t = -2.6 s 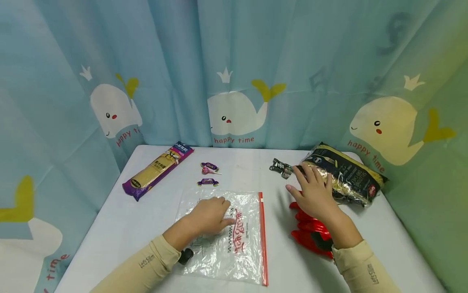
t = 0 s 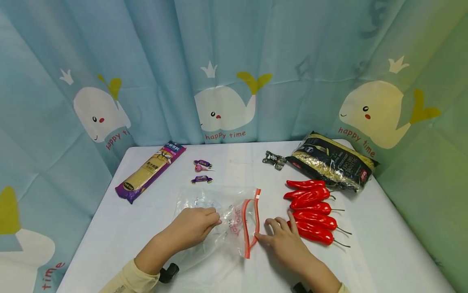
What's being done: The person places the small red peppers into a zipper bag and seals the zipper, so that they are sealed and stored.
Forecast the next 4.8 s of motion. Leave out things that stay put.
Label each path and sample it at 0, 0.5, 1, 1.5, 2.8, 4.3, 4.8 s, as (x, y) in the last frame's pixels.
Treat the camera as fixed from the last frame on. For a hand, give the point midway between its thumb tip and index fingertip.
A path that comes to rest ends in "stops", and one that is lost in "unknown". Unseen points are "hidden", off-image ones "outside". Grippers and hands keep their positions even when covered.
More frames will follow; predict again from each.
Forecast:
small red pepper: (316, 235) (316, 235) (302, 235) (257, 234) (230, 229) (228, 225) (228, 225)
small red pepper: (317, 221) (317, 221) (317, 221) (317, 221) (317, 221) (310, 225) (289, 231)
left hand: (225, 227) (233, 231) (233, 234) stops
right hand: (270, 240) (294, 231) (316, 241) (276, 236) (267, 229) (328, 228) (307, 233)

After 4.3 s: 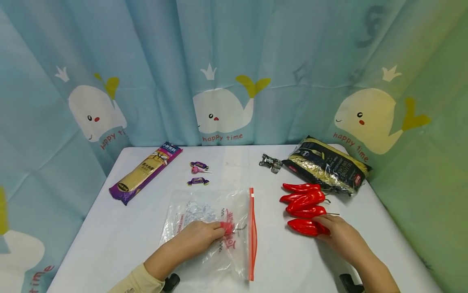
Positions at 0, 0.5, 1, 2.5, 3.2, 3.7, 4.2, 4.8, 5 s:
small red pepper: (307, 228) (286, 233) (246, 243) (221, 244) (215, 246) stops
small red pepper: (306, 201) (306, 201) (306, 201) (306, 201) (306, 202) (303, 201) (274, 223) (247, 234) (244, 233)
right hand: (323, 230) (303, 236) (266, 242) (261, 245) (322, 199) (322, 201) (295, 221) (267, 235) (264, 236)

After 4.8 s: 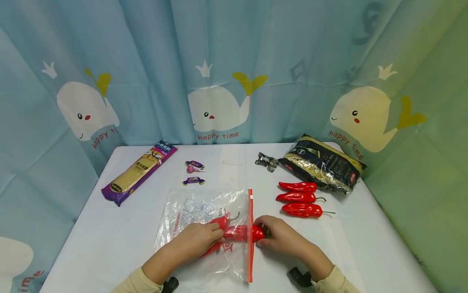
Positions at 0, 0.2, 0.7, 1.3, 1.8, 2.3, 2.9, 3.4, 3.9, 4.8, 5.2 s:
small red pepper: (244, 234) (241, 233) (242, 233) (241, 231) (220, 231) stops
small red pepper: (303, 210) (303, 210) (303, 210) (303, 210) (303, 210) (303, 210) (303, 212) (302, 212) (286, 218) (243, 238) (238, 236)
right hand: (264, 235) (261, 235) (281, 242) (281, 239) (258, 234) (269, 226) (321, 213) (320, 213) (304, 219) (261, 237) (268, 236)

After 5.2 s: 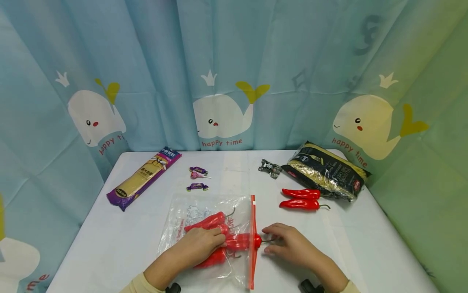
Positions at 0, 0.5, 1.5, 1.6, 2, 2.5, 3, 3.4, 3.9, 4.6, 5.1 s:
small red pepper: (241, 242) (241, 242) (225, 246) (225, 246) (227, 244) (227, 244) (227, 244) (227, 244) (227, 244) hidden hidden
small red pepper: (300, 204) (300, 204) (300, 204) (300, 204) (300, 204) (299, 206) (299, 205) (294, 209) (274, 228) (248, 237) (247, 239)
right hand: (271, 243) (282, 246) (258, 243) (259, 243) (277, 231) (310, 207) (313, 206) (309, 210) (288, 229) (264, 240) (286, 244)

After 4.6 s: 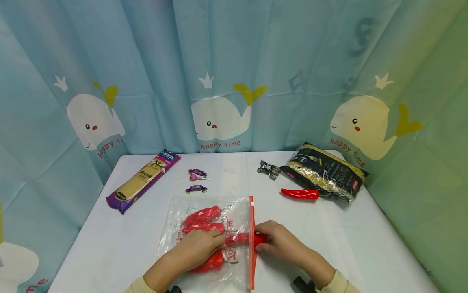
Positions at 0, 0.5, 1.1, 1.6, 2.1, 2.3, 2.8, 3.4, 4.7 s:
small red pepper: (247, 238) (247, 240) (238, 237) (220, 235) stops
small red pepper: (301, 194) (301, 194) (301, 194) (301, 194) (301, 194) (301, 194) (298, 193) (292, 207) (247, 233)
right hand: (263, 240) (285, 245) (278, 244) (258, 242) (269, 230) (284, 212) (312, 194) (305, 210) (288, 254)

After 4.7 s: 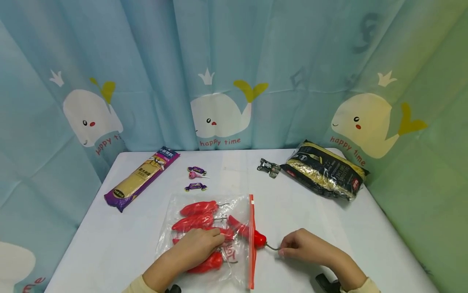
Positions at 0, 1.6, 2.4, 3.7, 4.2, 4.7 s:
clear zipper bag with red seal: (205, 240) hidden (212, 239) (228, 205) (234, 207) (235, 218)
small red pepper: (247, 232) (224, 220) hidden hidden hidden hidden
right hand: (288, 253) (269, 229) (267, 226) (286, 191) (247, 172) (240, 178)

